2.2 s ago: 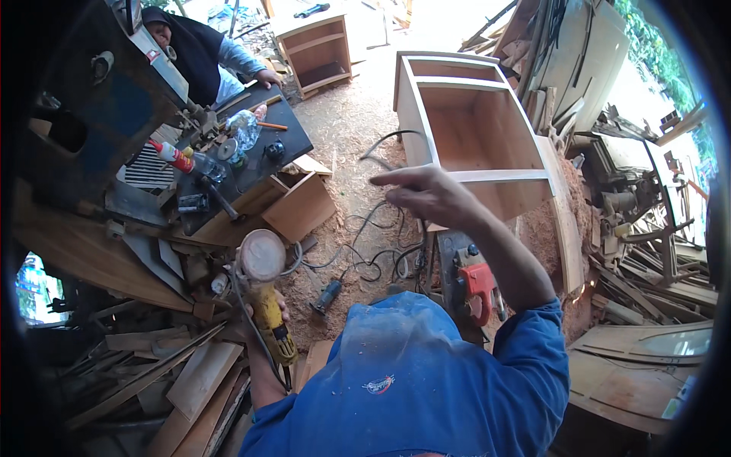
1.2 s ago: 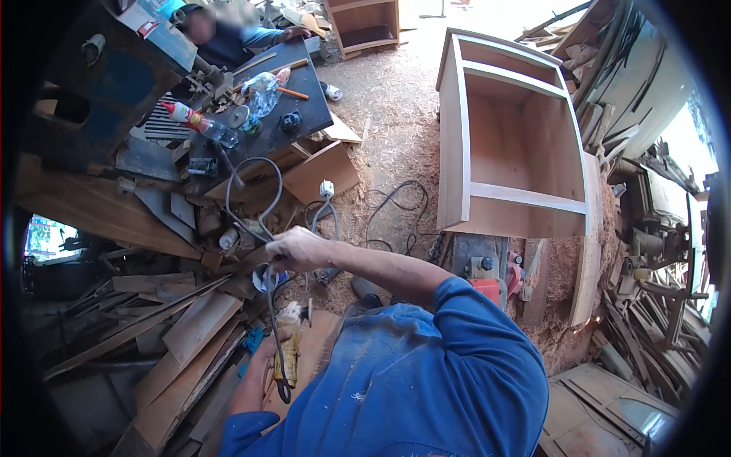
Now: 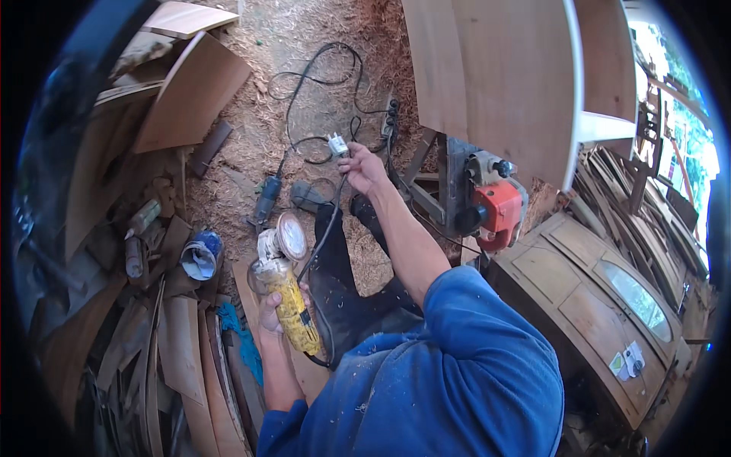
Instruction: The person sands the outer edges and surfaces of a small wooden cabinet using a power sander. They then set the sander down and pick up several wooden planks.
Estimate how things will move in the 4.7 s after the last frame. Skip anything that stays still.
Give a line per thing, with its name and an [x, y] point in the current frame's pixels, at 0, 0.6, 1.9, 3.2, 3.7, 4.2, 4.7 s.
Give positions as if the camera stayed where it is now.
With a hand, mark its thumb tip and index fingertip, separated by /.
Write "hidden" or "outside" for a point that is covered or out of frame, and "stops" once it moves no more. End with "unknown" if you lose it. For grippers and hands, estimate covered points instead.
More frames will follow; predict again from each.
yellow corded disc sander: [288, 299] [322, 222] [330, 203] [706, 200] hidden [713, 220] hidden
left hand: [275, 296]/[293, 275] [309, 224]/[331, 216] [319, 204]/[336, 198] [647, 275]/[686, 156] unknown
right hand: [345, 162]/[339, 148] [386, 143]/[392, 143] [395, 137]/[400, 137] unknown

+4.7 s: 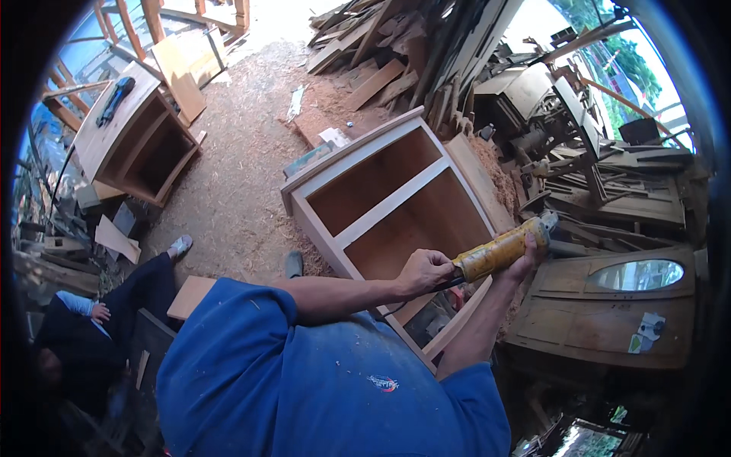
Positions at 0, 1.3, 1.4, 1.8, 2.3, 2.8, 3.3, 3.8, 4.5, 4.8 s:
yellow corded disc sander: [505, 249] [345, 180] [354, 173] [384, 160] [439, 136] [436, 152] [340, 215] [353, 203] [410, 160] [427, 149]
left hand: [453, 267]/[449, 273] [377, 276]/[364, 277] [377, 276]/[364, 277] [376, 276]/[363, 277] [375, 280]/[363, 280] [392, 271]/[392, 261] [354, 220]/[364, 222] [369, 208]/[374, 209] [423, 163]/[427, 175] [439, 151]/[442, 165]
right hand: [529, 236]/[520, 227] [338, 197]/[354, 156] [348, 190]/[365, 150] [371, 168]/[396, 137] [425, 126]/[449, 117] [425, 158]/[439, 126] [351, 229]/[345, 188] [358, 219]/[357, 178] [415, 172]/[418, 142] [431, 160]/[437, 135]

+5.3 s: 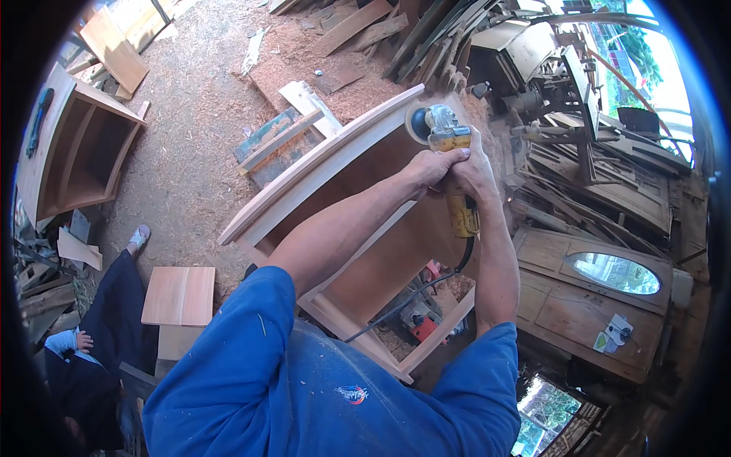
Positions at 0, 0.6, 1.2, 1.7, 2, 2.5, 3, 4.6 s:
yellow corded disc sander: [450, 146] [359, 249] [307, 256] [371, 199] [399, 175] [433, 152] [456, 143] [351, 323]
left hand: [465, 150]/[458, 161] [384, 262]/[384, 246] [332, 265]/[338, 246] [393, 209]/[394, 198] [422, 187]/[420, 181] [451, 160]/[449, 169] [471, 148]/[463, 160] [373, 342]/[374, 321]
right hand: [447, 155]/[466, 127] [364, 272]/[360, 210] [329, 271]/[300, 221] [381, 214]/[376, 165] [409, 191]/[410, 146] [435, 168]/[443, 129] [456, 150]/[472, 120] [362, 343]/[363, 295]

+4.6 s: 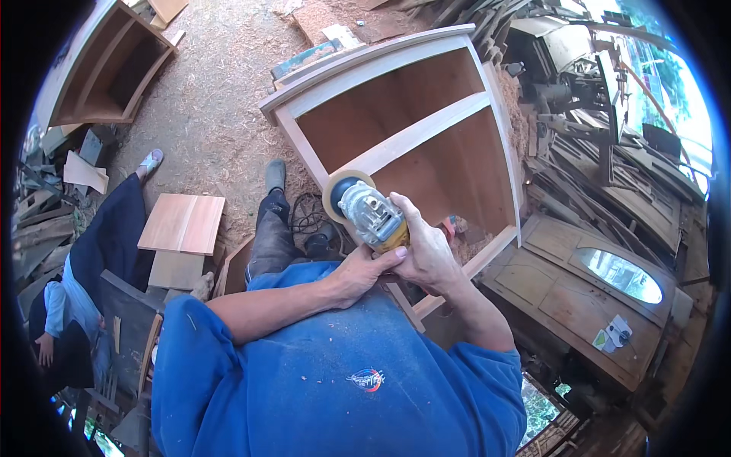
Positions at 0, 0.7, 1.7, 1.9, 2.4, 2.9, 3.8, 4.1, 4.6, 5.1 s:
yellow corded disc sander: [383, 226] [430, 184] [513, 152] [448, 185] [399, 194] [472, 144] [503, 220] [381, 246] [284, 174] [283, 170]
left hand: [407, 246]/[404, 234] [450, 200]/[442, 201] [327, 180]/[331, 163] [287, 84]/[286, 68] [310, 74]/[296, 68] [316, 97]/[297, 76] [289, 115]/[295, 86] [258, 125]/[256, 112] [272, 182]/[283, 189] [274, 178]/[280, 188]
right hand: [390, 251]/[402, 193] [435, 203]/[448, 155] [506, 140]/[531, 129] [437, 203]/[464, 153] [397, 219]/[414, 163] [456, 154]/[488, 121] [504, 205]/[514, 197] [367, 235]/[431, 234] [259, 171]/[333, 172] [259, 169]/[329, 169]

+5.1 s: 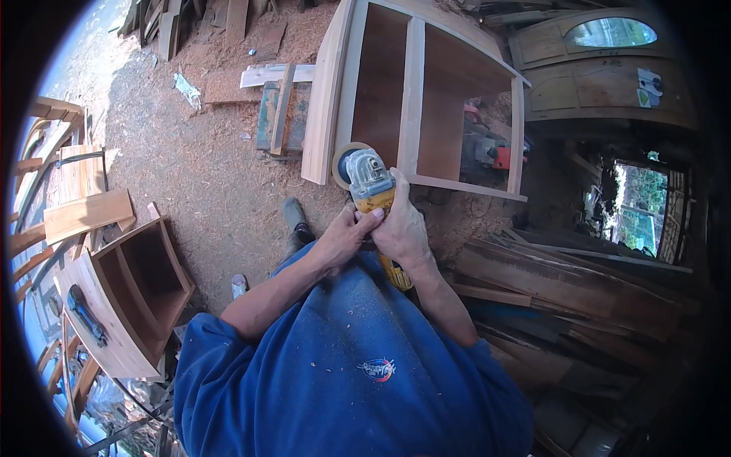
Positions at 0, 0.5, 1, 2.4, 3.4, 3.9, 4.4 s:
yellow corded disc sander: [375, 199] [404, 212] [450, 222] [540, 227] [407, 26] [403, 25] [400, 24]
left hand: [380, 209]/[380, 209] [408, 223]/[394, 231] [459, 226]/[442, 236] [538, 221]/[528, 215] [418, 95]/[405, 86] stops
right hand: [363, 213]/[397, 170] [389, 225]/[428, 191] [437, 224]/[472, 205] [538, 220]/[550, 225] [390, 15]/[421, 1] unknown

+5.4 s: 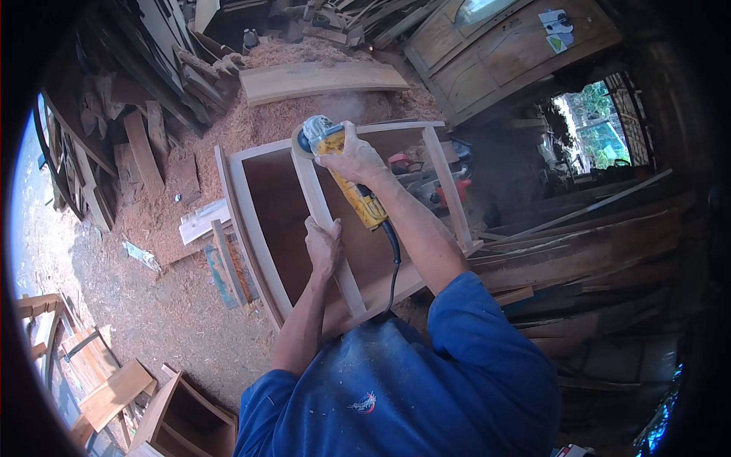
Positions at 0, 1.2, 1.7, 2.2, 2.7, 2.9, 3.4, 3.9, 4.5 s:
yellow corded disc sander: [340, 162] [420, 152] [446, 148] [462, 139] [383, 150] [340, 159] [402, 146] [462, 147] [501, 190]
left hand: [338, 220]/[322, 223] [324, 227]/[307, 225] [323, 228]/[309, 227] [321, 227]/[309, 228] [308, 189]/[303, 198] [305, 188]/[305, 195] [298, 186]/[293, 191] [276, 146]/[275, 172] [261, 151]/[265, 165]
right hand: [320, 162]/[348, 127] [406, 142]/[430, 123] [437, 138]/[457, 126] [455, 128]/[474, 125] [373, 150]/[390, 113] [329, 162]/[345, 120] [389, 140]/[413, 117] [454, 133]/[471, 128] [508, 173]/[497, 171]

